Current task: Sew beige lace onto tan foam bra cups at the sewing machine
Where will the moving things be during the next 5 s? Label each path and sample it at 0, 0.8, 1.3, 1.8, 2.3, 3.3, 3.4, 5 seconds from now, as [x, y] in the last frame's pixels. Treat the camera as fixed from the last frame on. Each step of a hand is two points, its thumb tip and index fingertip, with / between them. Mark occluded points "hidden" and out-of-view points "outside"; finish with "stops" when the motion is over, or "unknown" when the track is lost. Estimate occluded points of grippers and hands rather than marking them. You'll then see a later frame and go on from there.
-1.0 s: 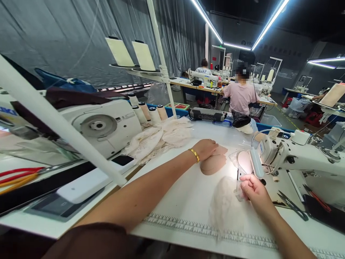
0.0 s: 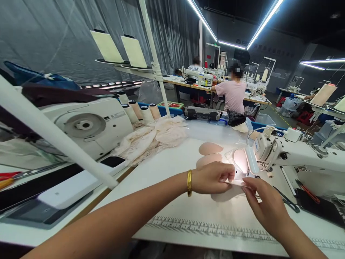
beige lace piece: [233, 196] [222, 168] [222, 169] [222, 166] [229, 158] [234, 176] [231, 182] [235, 199]
tan foam bra cup: [222, 194] [235, 187] hidden hidden hidden [239, 185] [234, 188] [238, 199]
left hand: [226, 188]/[228, 184] [233, 188]/[229, 192] [238, 188]/[234, 192] [240, 187]/[236, 188] [244, 180]/[241, 180] [233, 185]/[238, 183] [224, 190]/[230, 186] [234, 182]/[238, 185]
right hand: [246, 191]/[240, 182] [251, 191]/[241, 191] [252, 191]/[243, 195] [251, 189]/[244, 188] [252, 182]/[247, 182] [244, 182]/[244, 176] [241, 183]/[243, 175] [243, 202]/[252, 184]

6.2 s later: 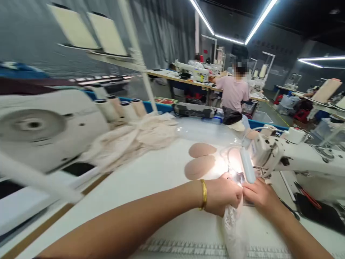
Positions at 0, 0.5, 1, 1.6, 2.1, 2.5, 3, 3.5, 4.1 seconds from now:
beige lace piece: [233, 219] [238, 213] [238, 211] [240, 198] [239, 195] [241, 192] [245, 187] [239, 184] [244, 188]
left hand: [226, 211]/[224, 213] [233, 207]/[230, 208] [234, 204]/[232, 207] [231, 188]/[227, 192] [227, 182]/[226, 190] [230, 179]/[229, 188] [238, 181]/[238, 186] unknown
right hand: [251, 191]/[244, 197] [255, 189]/[245, 190] [256, 188]/[245, 188] [254, 191]/[244, 191] [248, 200]/[241, 204] [254, 193]/[246, 195] unknown

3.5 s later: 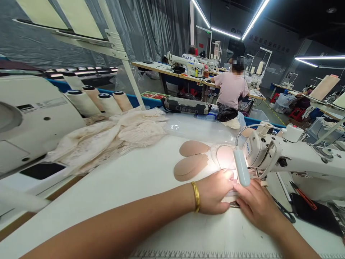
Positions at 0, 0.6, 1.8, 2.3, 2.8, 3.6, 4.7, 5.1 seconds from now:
beige lace piece: [233, 186] [238, 190] [239, 188] [239, 190] [234, 180] [231, 171] [219, 170] [214, 169]
right hand: [242, 198]/[234, 188] [251, 190]/[241, 185] [252, 187]/[245, 181] [252, 184]/[248, 181] [249, 194]/[243, 198] [247, 189]/[241, 190] [247, 189]/[243, 193] [245, 193]/[237, 191]

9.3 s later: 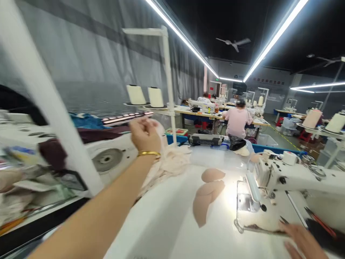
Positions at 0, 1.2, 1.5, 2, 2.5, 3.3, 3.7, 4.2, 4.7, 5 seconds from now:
beige lace piece: [156, 137] [201, 225] [200, 238] outside outside [229, 239] [233, 242] [238, 257] [233, 206] [222, 195]
tan foam bra cup: hidden hidden hidden hidden hidden [210, 194] [211, 194] [229, 230] [235, 211] hidden
left hand: [148, 113]/[158, 118] [200, 188]/[203, 176] [197, 219]/[205, 217] [206, 235]/[203, 242] [214, 240]/[217, 227] [219, 201]/[217, 190] [217, 179]/[218, 182] [242, 239]/[247, 215] [228, 218]/[228, 224] [238, 218]/[238, 226]
right hand: [283, 231]/[280, 220] [283, 236]/[283, 229] [254, 253]/[246, 240] outside/[216, 233] [233, 239]/[230, 245] [248, 215]/[247, 228] [251, 212]/[247, 222] [245, 233]/[244, 237] [254, 222]/[244, 219] [253, 218]/[246, 221]

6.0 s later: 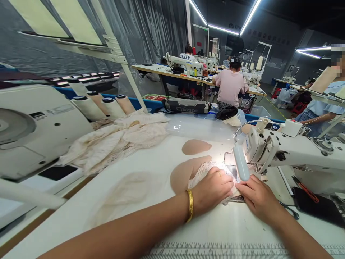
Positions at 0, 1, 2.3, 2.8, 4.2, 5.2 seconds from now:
beige lace piece: [205, 173] [221, 164] [212, 197] [222, 223] [234, 188] [235, 225]
tan foam bra cup: hidden hidden [222, 199] [227, 233] [231, 189] hidden
left hand: [231, 190]/[226, 192] [233, 177]/[233, 183] [231, 258]/[237, 243] [228, 224]/[233, 204] unknown
right hand: [245, 190]/[236, 190] [245, 187]/[237, 184] [230, 199]/[233, 180] [244, 213]/[239, 190] [221, 207]/[238, 177] [246, 190]/[243, 195]

